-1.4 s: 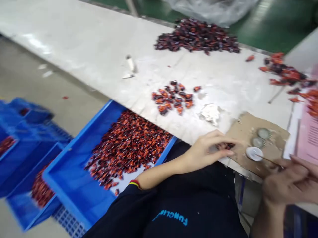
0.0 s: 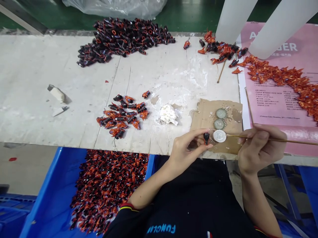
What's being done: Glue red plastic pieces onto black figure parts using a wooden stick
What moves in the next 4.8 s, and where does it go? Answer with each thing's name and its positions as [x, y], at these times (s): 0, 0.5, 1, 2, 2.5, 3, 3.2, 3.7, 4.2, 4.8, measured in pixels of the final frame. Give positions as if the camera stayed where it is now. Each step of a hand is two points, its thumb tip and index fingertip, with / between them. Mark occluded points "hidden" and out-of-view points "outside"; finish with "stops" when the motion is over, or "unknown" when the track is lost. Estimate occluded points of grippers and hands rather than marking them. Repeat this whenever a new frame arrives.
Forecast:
long wooden stick: [272, 139] [273, 134] [246, 135] [254, 157] [266, 147] [266, 149] [264, 144] [245, 140] [245, 143] [280, 155]
left hand: [213, 147]/[212, 133] [215, 150]/[216, 134] [214, 150]/[216, 136] stops
right hand: [260, 133]/[251, 127] [273, 126]/[265, 126] [240, 130]/[234, 129] [236, 146]/[236, 137] [254, 139]/[251, 132] [256, 140]/[255, 135] [261, 137]/[255, 134] [243, 136]/[237, 135] [241, 138]/[235, 138] [273, 140]/[270, 135]

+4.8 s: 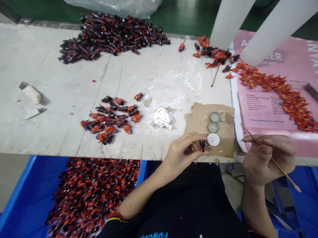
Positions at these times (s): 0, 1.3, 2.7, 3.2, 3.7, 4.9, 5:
long wooden stick: [271, 159] [246, 186] [229, 174] [229, 170] [230, 171] [229, 175] [229, 176]
black figure part: [203, 144] [210, 147] [216, 151] [217, 153] [217, 153] [214, 154] [214, 154]
red plastic piece: hidden [221, 158] [216, 154] [214, 155] stops
left hand: [208, 153]/[210, 141] [212, 151]/[217, 143] [219, 160]/[225, 145] [220, 160]/[225, 150] [220, 162]/[225, 151] [219, 159]/[221, 153] [220, 158]/[221, 153]
right hand: [264, 144]/[261, 140] [224, 159]/[225, 167] [214, 155]/[215, 161] [214, 155]/[214, 159] [214, 156]/[214, 159] [211, 154]/[212, 158] [211, 154]/[212, 158]

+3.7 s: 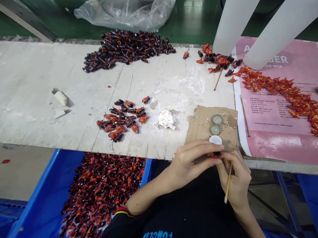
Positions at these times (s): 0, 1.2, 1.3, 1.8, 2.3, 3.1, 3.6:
long wooden stick: [230, 173] [229, 177] [229, 177] [229, 178] [228, 181] [231, 185] [234, 187]
black figure part: [216, 154] [213, 154] [213, 154] [211, 156] [209, 160] [209, 163] [214, 160]
red plastic piece: [214, 156] [212, 156] [212, 156] [211, 158] [210, 161] [211, 165] [218, 163]
left hand: [219, 163]/[224, 152] [218, 159]/[220, 153] [219, 159]/[220, 154] [220, 161]/[217, 158] [218, 173]/[211, 159] [219, 180]/[211, 163] [222, 175]/[220, 159]
right hand: [215, 157]/[214, 161] [212, 155]/[213, 159] [212, 155]/[212, 159] [213, 155]/[213, 158] [210, 161]/[211, 159] [211, 167]/[208, 168] [216, 164]/[213, 165]

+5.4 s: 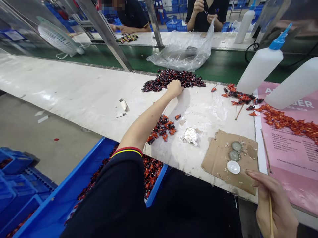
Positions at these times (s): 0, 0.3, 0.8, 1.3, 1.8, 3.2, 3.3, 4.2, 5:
long wooden stick: [270, 208] [299, 199] [277, 180] [280, 179] [289, 175] [253, 206] [271, 193] [276, 182] [259, 171]
black figure part: hidden [180, 93] [211, 154] [215, 159] [226, 167] [221, 164] [222, 166] stops
left hand: [181, 90]/[181, 88] [186, 98]/[186, 94] [215, 163]/[218, 152] [221, 170]/[223, 155] [230, 177]/[233, 163] [225, 171]/[229, 162] [227, 173]/[229, 162] stops
right hand: [255, 186]/[247, 176] [274, 179]/[261, 161] [247, 169]/[253, 159] [254, 169]/[255, 161] [283, 168]/[281, 163] [231, 175]/[230, 174] [245, 176]/[247, 172] [252, 169]/[253, 162] [249, 166]/[246, 164]

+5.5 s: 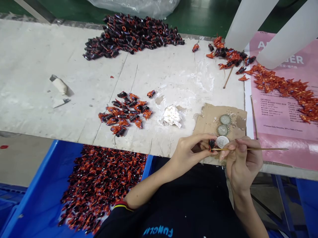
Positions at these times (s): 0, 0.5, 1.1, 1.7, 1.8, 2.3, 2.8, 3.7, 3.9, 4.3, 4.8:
long wooden stick: [250, 149] [251, 152] [297, 166] [302, 161] [303, 161] [306, 158] [253, 196] [242, 197] [242, 198] [241, 194] [239, 190]
black figure part: [212, 143] [212, 143] [210, 143] [210, 142] [210, 143] [210, 142] [216, 148] [224, 162] [226, 167] [223, 165] [217, 165]
red plastic piece: hidden hidden hidden hidden hidden [308, 131] [228, 160] [223, 168] [219, 166] stops
left hand: [216, 153]/[218, 139] [216, 152]/[217, 137] [216, 152]/[217, 139] [216, 151]/[217, 138] [217, 152]/[217, 139] [217, 151]/[218, 139] [220, 152]/[225, 143] [235, 178]/[240, 174] [235, 177]/[241, 161] [232, 175]/[236, 165] [232, 177]/[239, 167]
right hand: [238, 146]/[236, 144] [238, 147]/[238, 144] [283, 147]/[283, 140] [297, 109]/[310, 123] [293, 110]/[306, 123] [299, 135]/[302, 138] [226, 164]/[222, 167] [222, 165]/[221, 175] [221, 165]/[219, 170] [219, 163]/[219, 170] [218, 163]/[219, 166]

